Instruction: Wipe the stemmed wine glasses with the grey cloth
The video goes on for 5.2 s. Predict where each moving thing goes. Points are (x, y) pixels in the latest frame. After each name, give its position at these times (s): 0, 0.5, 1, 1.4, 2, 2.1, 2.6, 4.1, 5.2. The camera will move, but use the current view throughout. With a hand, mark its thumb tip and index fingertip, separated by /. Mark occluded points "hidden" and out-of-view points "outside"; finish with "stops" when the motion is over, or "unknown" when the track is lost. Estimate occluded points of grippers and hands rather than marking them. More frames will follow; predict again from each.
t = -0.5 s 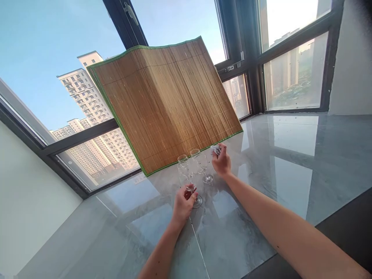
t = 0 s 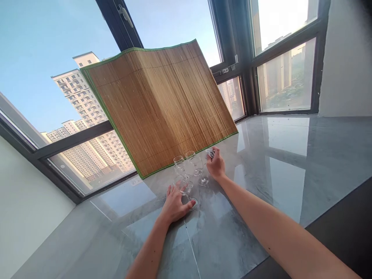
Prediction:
grey cloth: (210, 154) (210, 155) (209, 156) (210, 155) (224, 157) (219, 155) (207, 170) stops
stemmed wine glass: (185, 185) (186, 182) (181, 182) (167, 187) (134, 205) (133, 205) (134, 205) hidden (141, 202)
stemmed wine glass: (181, 174) (181, 174) (179, 175) (166, 181) (133, 198) (132, 198) (133, 200) hidden (139, 195)
stemmed wine glass: (179, 167) (179, 167) (178, 168) (166, 175) (133, 191) (131, 192) (131, 194) hidden (137, 191)
stemmed wine glass: (192, 164) (192, 164) (192, 164) (192, 164) (192, 164) (192, 164) (192, 164) (170, 178) (150, 187)
stemmed wine glass: (200, 169) (200, 169) (200, 169) (200, 169) (200, 169) (200, 169) (200, 169) (173, 185) (156, 195)
right hand: (210, 155)/(211, 148) (209, 156)/(210, 148) (209, 156)/(210, 149) (209, 157)/(210, 149) (208, 159)/(209, 151) (208, 153)/(208, 147) (208, 153)/(196, 154) (180, 168)/(171, 174) (163, 174)/(160, 174)

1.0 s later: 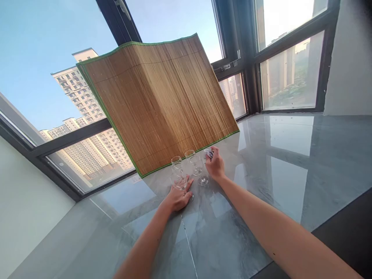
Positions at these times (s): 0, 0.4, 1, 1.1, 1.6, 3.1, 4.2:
grey cloth: (209, 156) (210, 155) (224, 157) (219, 154) (206, 170) stops
stemmed wine glass: (180, 182) (166, 187) (132, 205) (131, 205) (133, 204) hidden (141, 202)
stemmed wine glass: (178, 174) (164, 181) (131, 198) (129, 198) (131, 200) hidden (137, 195)
stemmed wine glass: (177, 167) (164, 174) (131, 191) (129, 191) (129, 193) hidden (135, 190)
stemmed wine glass: (192, 162) (192, 162) (192, 162) (192, 162) (192, 162) (168, 178) (148, 187)
stemmed wine glass: (199, 168) (199, 168) (199, 168) (199, 168) (199, 168) (172, 185) (154, 195)
left hand: (190, 193)/(193, 179) (177, 202)/(181, 187) (145, 214)/(148, 200) stops
right hand: (209, 155)/(210, 148) (209, 156)/(210, 148) (207, 159)/(209, 150) (207, 153)/(208, 146) (207, 152)/(196, 153) (179, 167)/(169, 174) (161, 174)/(158, 173)

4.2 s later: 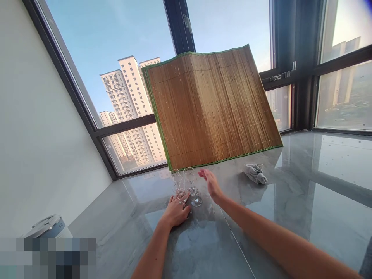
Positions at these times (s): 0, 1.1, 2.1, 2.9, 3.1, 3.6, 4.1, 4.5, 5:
grey cloth: (255, 174) (235, 174) (238, 174) (233, 176) (230, 174) (233, 176) (253, 170) (236, 176) (233, 171)
stemmed wine glass: (179, 191) (179, 196) (180, 205) (172, 203) (170, 203) (142, 206) (213, 192) (216, 189) (222, 185)
left hand: (188, 207)/(190, 193) (187, 209)/(190, 196) (186, 205)/(186, 204) unknown
right hand: (204, 170)/(198, 169) (240, 179)/(230, 162) (234, 178)/(225, 166) (230, 179)/(226, 163) (226, 178)/(223, 160) (225, 182)/(221, 154) (234, 181)/(234, 148) (226, 184)/(219, 161) (231, 173)/(223, 162)

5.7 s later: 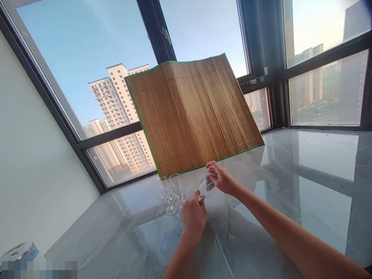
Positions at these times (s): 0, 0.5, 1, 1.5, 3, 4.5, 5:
grey cloth: (210, 181) (208, 188) (211, 177) (207, 196) (204, 195) (219, 175) (222, 173)
stemmed wine glass: (205, 188) (205, 193) (204, 187) (198, 190) (191, 189) (216, 168) (217, 167)
left hand: (201, 199)/(200, 193) (201, 202)/(202, 198) (205, 197)/(203, 191) (201, 194)/(203, 192) (201, 192)/(193, 185) (184, 197)/(170, 194) (190, 200)/(181, 196)
right hand: (209, 176)/(207, 170) (217, 191)/(204, 179) (212, 168)/(210, 165) (203, 197)/(197, 190) (201, 197)/(193, 186) (222, 177)/(220, 164) (223, 178)/(229, 162)

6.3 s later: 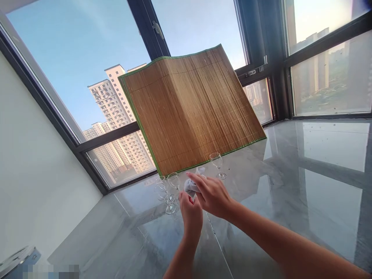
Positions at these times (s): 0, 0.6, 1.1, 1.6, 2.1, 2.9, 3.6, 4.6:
grey cloth: (191, 187) (200, 178) (200, 186) (199, 185) (199, 188) (199, 194) (203, 177) (201, 183)
stemmed wine glass: hidden (193, 190) (193, 192) (192, 190) (193, 191) (194, 193) (176, 191) (193, 194)
right hand: (199, 188)/(187, 172) (205, 183)/(194, 170) (203, 190)/(191, 179) (200, 183)/(199, 163) (202, 187)/(195, 175) (203, 201)/(192, 179) (203, 178)/(202, 163) (203, 184)/(194, 168)

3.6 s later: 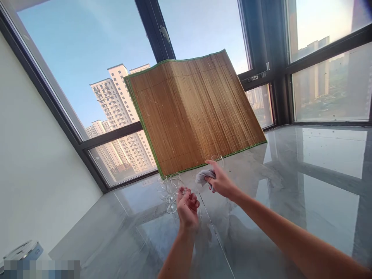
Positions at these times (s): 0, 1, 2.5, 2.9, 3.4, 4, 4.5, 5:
grey cloth: (205, 177) (204, 183) (225, 165) (223, 164) (196, 191) (203, 180) (200, 187) (199, 185)
stemmed wine glass: (169, 197) (169, 197) (169, 197) (167, 194) (185, 190) (189, 188) stops
stemmed wine glass: (180, 190) (195, 194) (229, 174) stops
left hand: (191, 192)/(185, 190) (203, 195)/(199, 194) (168, 196)/(154, 195) (171, 197)/(163, 195) (184, 195)/(181, 185) (187, 199)/(186, 184) (187, 199)/(186, 185) (189, 199)/(189, 185)
right hand: (205, 178)/(205, 164) (206, 184)/(196, 168) (228, 169)/(227, 169) (222, 167)/(219, 159) (200, 195)/(188, 181) (206, 183)/(198, 174) (197, 182)/(198, 184) (201, 183)/(199, 171)

